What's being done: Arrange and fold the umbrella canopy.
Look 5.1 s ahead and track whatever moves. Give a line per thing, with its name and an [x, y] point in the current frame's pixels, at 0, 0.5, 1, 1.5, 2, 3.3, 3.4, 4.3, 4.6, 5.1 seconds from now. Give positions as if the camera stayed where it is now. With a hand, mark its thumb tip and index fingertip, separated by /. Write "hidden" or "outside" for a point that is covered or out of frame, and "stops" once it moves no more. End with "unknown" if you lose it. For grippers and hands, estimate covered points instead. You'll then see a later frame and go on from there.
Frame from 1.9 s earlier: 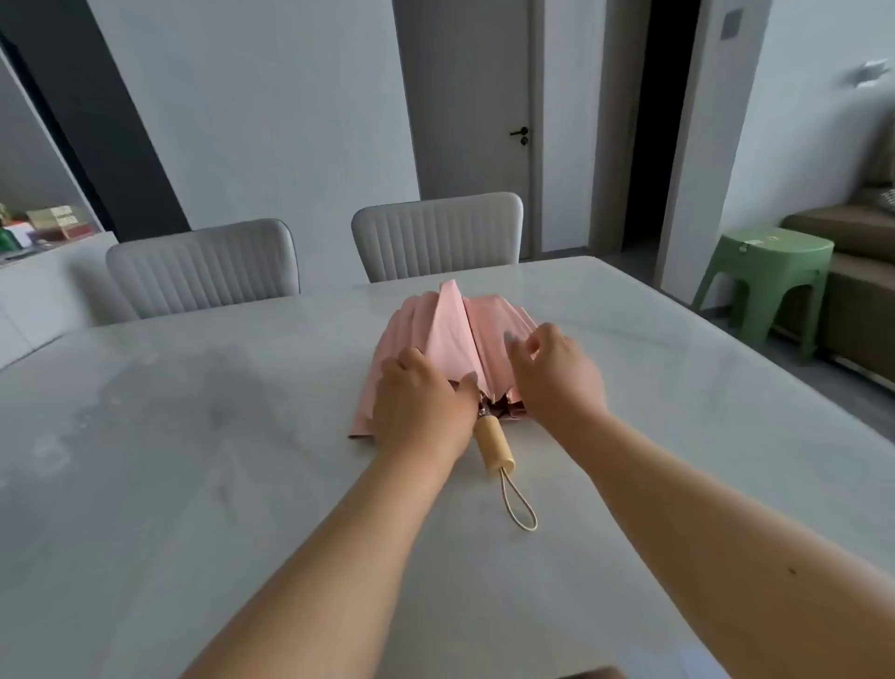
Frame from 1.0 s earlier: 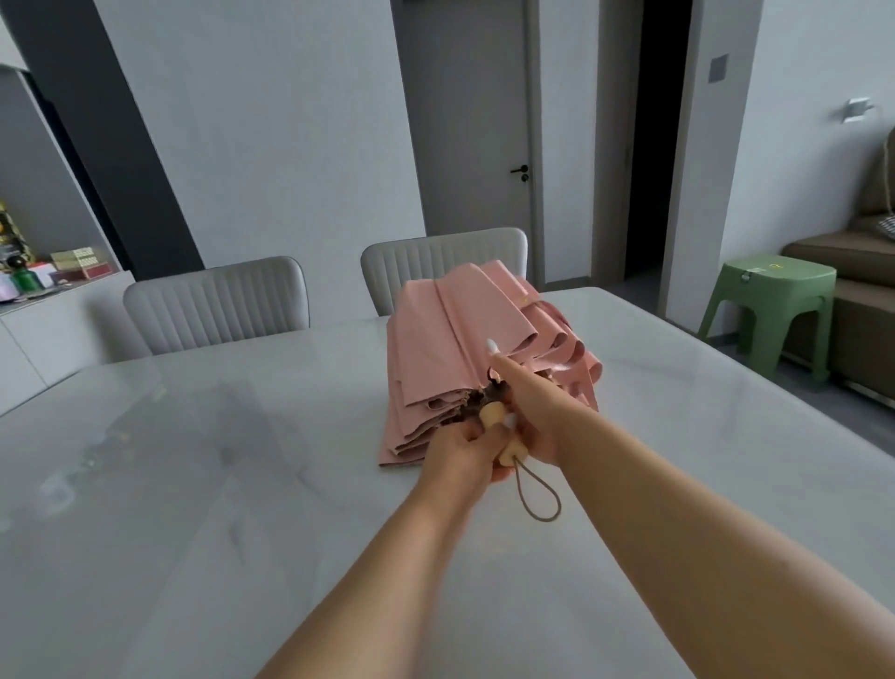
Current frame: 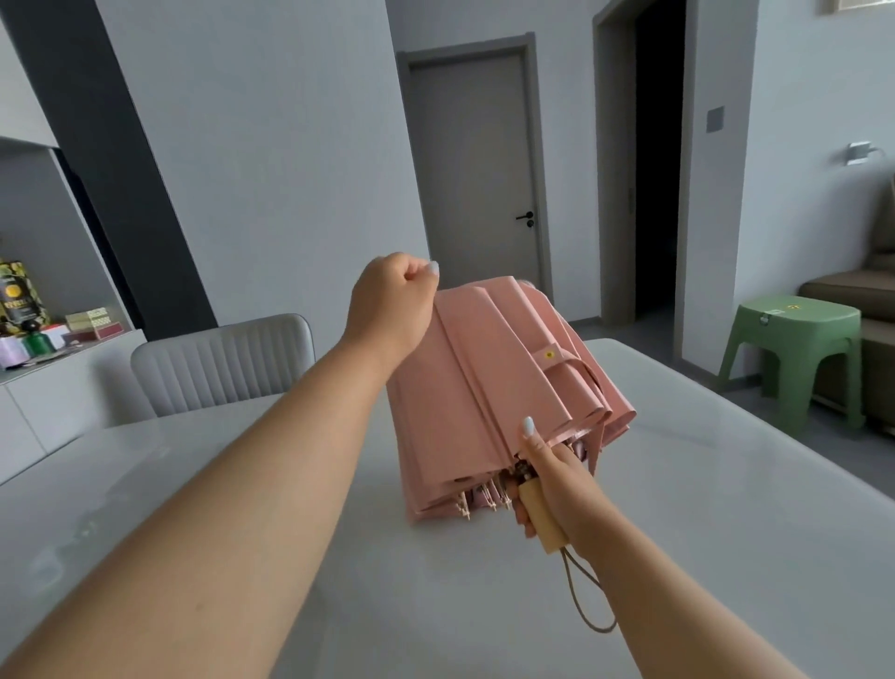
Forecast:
pink folding umbrella: [492, 399] [485, 402] [478, 399] [480, 397] [481, 409] [480, 419] [483, 418] [501, 408] [512, 419] [517, 420]
left hand: [428, 260]/[428, 293] [449, 265]/[424, 296] [442, 245]/[447, 263] [439, 251]/[447, 251] [456, 257]/[428, 285] [448, 283]/[436, 284] [460, 295]/[441, 298] [428, 282]/[437, 284] [554, 353]/[531, 387] [497, 322]/[494, 372]
right hand: [516, 423]/[506, 460] [513, 428]/[500, 465] [511, 428]/[494, 477] [506, 431]/[497, 474] [502, 436]/[502, 479] [496, 446]/[494, 477] [494, 449]/[496, 485] [508, 437]/[505, 469] [508, 446]/[505, 476] [522, 431]/[515, 470]

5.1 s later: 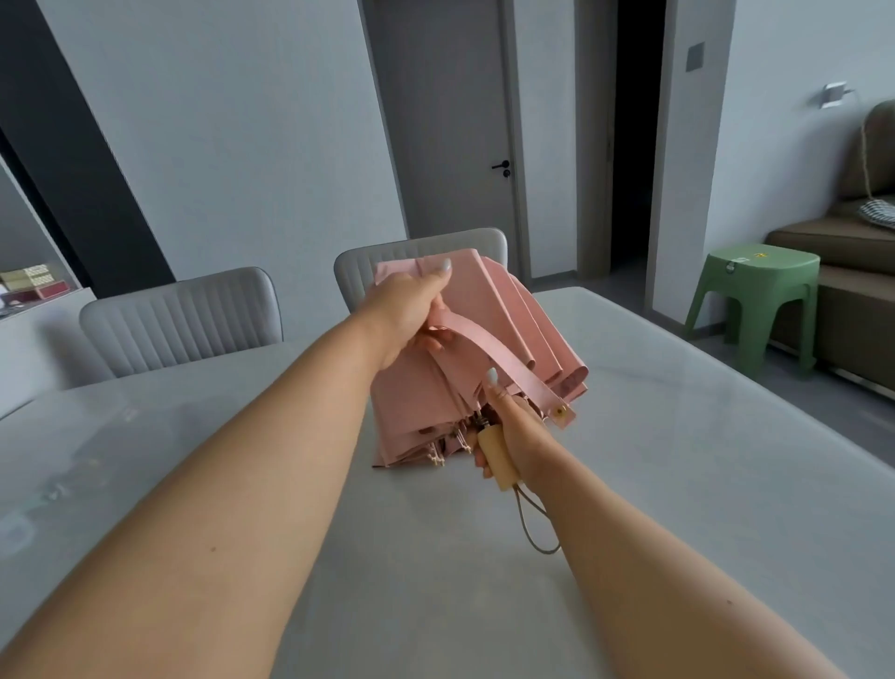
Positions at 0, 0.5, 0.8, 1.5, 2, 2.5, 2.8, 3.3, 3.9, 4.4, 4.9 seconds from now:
pink folding umbrella: [473, 361] [479, 353] [482, 351] [446, 340] [454, 337] [468, 339] [473, 340] [479, 337] [459, 344] [475, 346] [460, 346]
left hand: [451, 262]/[448, 313] [409, 347]/[405, 328] [410, 353]/[406, 353] [446, 338]/[436, 348] [446, 348]/[435, 340] [454, 349]/[445, 342] [449, 345]/[446, 345] [389, 307]/[374, 317] [411, 231]/[387, 244] [403, 275]/[379, 266] [441, 329]/[429, 351]
right hand: [478, 372]/[473, 411] [479, 368]/[479, 404] [477, 381]/[485, 409] [444, 378]/[441, 420] [450, 372]/[439, 432] [459, 380]/[456, 432] [460, 375]/[454, 420] [464, 380]/[477, 406] [455, 389]/[467, 421] [457, 383]/[463, 416] [437, 394]/[441, 431]

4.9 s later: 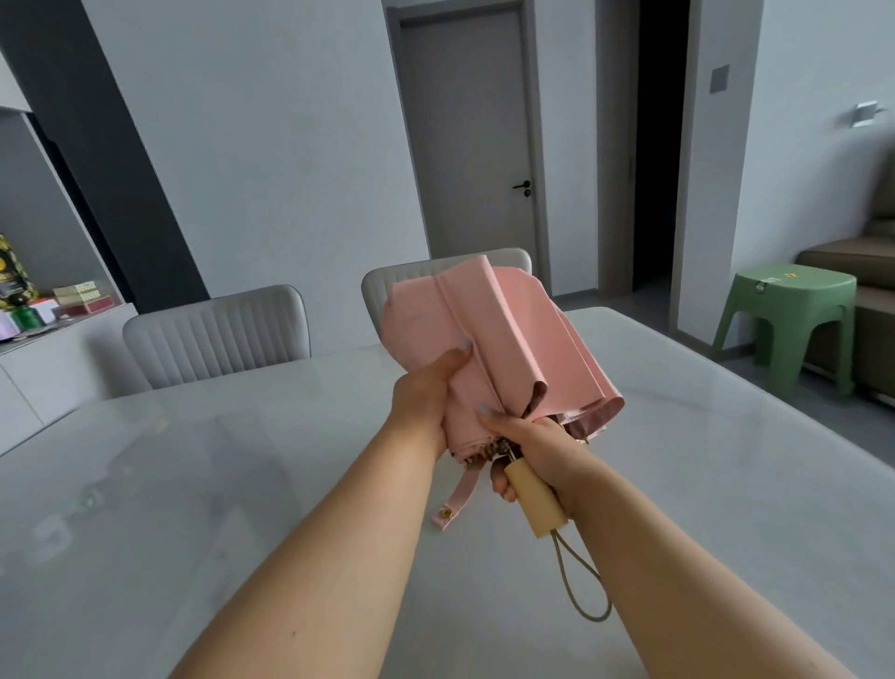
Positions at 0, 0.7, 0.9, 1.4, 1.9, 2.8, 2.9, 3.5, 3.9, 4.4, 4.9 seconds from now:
pink folding umbrella: [492, 367] [495, 368] [490, 366] [472, 377] [474, 381] [488, 381] [490, 386] [506, 367] [506, 368] [498, 364] [484, 363]
left hand: [473, 349]/[460, 370] [440, 316]/[382, 331] [438, 242]/[437, 279] [452, 231]/[435, 289] [471, 267]/[459, 270] [469, 239]/[468, 257] [486, 251]/[481, 289] [442, 325]/[429, 302] [451, 326]/[427, 302] [465, 297]/[414, 277] [448, 304]/[379, 309]
right hand: [471, 415]/[474, 451] [477, 424]/[479, 450] [474, 431]/[478, 458] [466, 449]/[469, 471] [469, 457]/[472, 479] [472, 454]/[480, 474] [470, 454]/[480, 474] [493, 398]/[487, 430] [482, 428]/[485, 439] [477, 430]/[479, 441] [438, 431]/[452, 443]

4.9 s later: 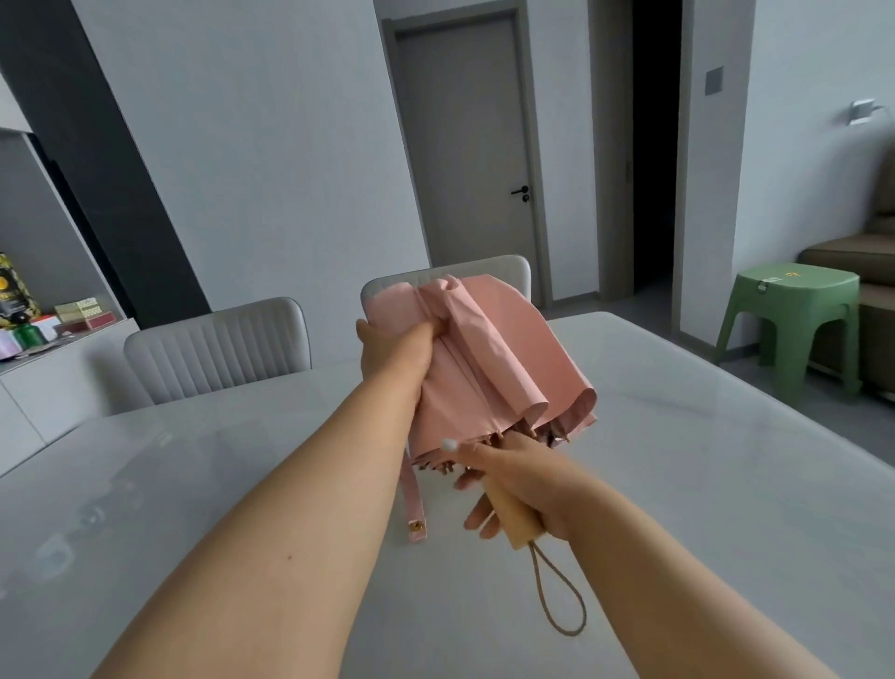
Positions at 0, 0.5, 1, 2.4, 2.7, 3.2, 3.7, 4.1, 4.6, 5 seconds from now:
pink folding umbrella: [482, 375] [490, 366] [487, 350] [492, 368] [490, 374] [480, 370] [470, 374] [473, 377] [480, 381] [489, 378]
left hand: [445, 316]/[377, 321] [462, 301]/[410, 330] [465, 310]/[445, 336] [387, 278]/[355, 277] [457, 234]/[455, 283] [441, 236]/[435, 256] [428, 234]/[419, 254] [448, 232]/[435, 256] [451, 235]/[438, 233] [430, 322]/[458, 300]
right hand: [436, 446]/[451, 458] [435, 452]/[466, 459] [436, 430]/[453, 431] [470, 438]/[477, 451] [466, 446]/[476, 455] [454, 450]/[465, 456] [451, 457]/[461, 462] [456, 458]/[467, 464] stops

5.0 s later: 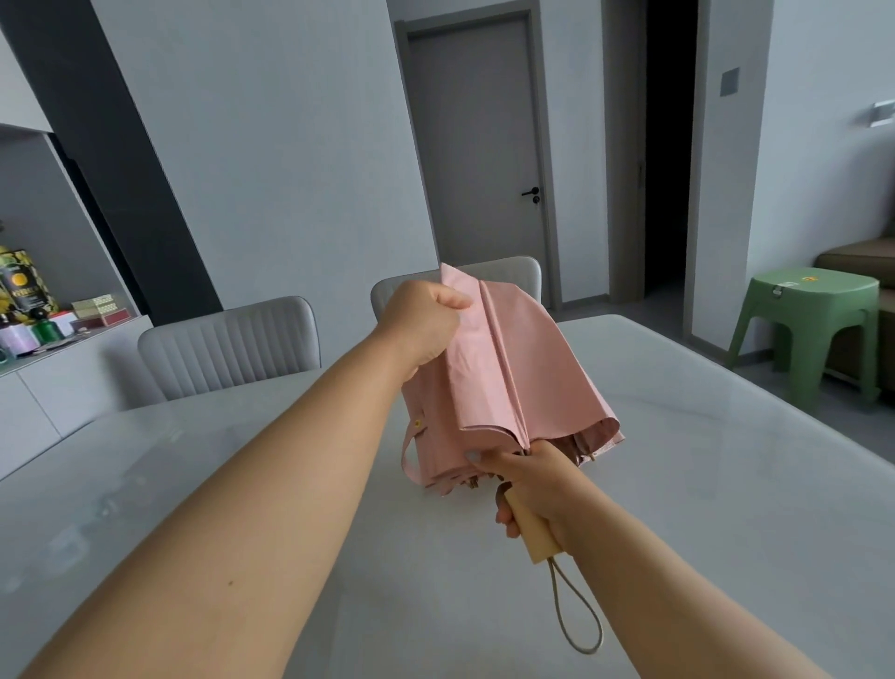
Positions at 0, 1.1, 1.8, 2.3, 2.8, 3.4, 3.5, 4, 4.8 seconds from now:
pink folding umbrella: [501, 381] [507, 375] [507, 376] [513, 370] [496, 379] [482, 389] [482, 393] [486, 389] [500, 392]
left hand: [442, 323]/[469, 302] [496, 328]/[431, 302] [478, 335]/[430, 335] [450, 297]/[381, 306] [464, 266]/[445, 283] [450, 256]/[435, 275] [450, 268]/[430, 278] [438, 227]/[432, 241] [473, 352]/[452, 325]
right hand: [470, 457]/[481, 463] [473, 427]/[487, 453] [466, 440]/[458, 459] [474, 449]/[478, 463] [474, 467]/[483, 468] [462, 480]/[473, 489] [461, 481]/[470, 487] [465, 473]/[476, 481] [465, 470]/[472, 466]

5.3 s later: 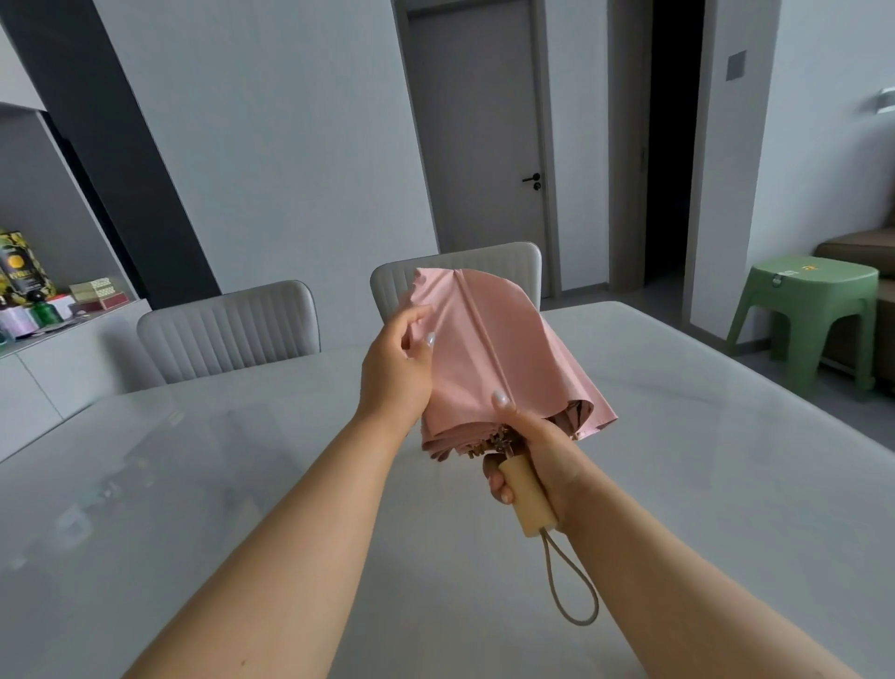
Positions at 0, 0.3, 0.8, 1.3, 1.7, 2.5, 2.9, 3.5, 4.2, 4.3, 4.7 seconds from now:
pink folding umbrella: [496, 367] [505, 356] [498, 358] [492, 359] [491, 358] [507, 364] [493, 353] [506, 347] [491, 346] [485, 348] [477, 353]
left hand: [425, 329]/[427, 301] [434, 310]/[431, 268] [433, 252]/[425, 259] [421, 261]/[401, 273] [386, 245]/[382, 263] [460, 312]/[415, 300] [445, 307]/[464, 325] [445, 299]/[475, 316] [436, 230]/[431, 271] [433, 220]/[430, 263] [435, 245]/[431, 258]
right hand: [484, 396]/[472, 439] [476, 416]/[483, 448] [472, 426]/[483, 448] [469, 427]/[476, 448] [468, 428]/[472, 455] [468, 429]/[478, 442] [461, 433]/[468, 439] [465, 434]/[450, 438] [466, 450]/[471, 444] [467, 448]/[469, 444] [461, 454]/[462, 453]

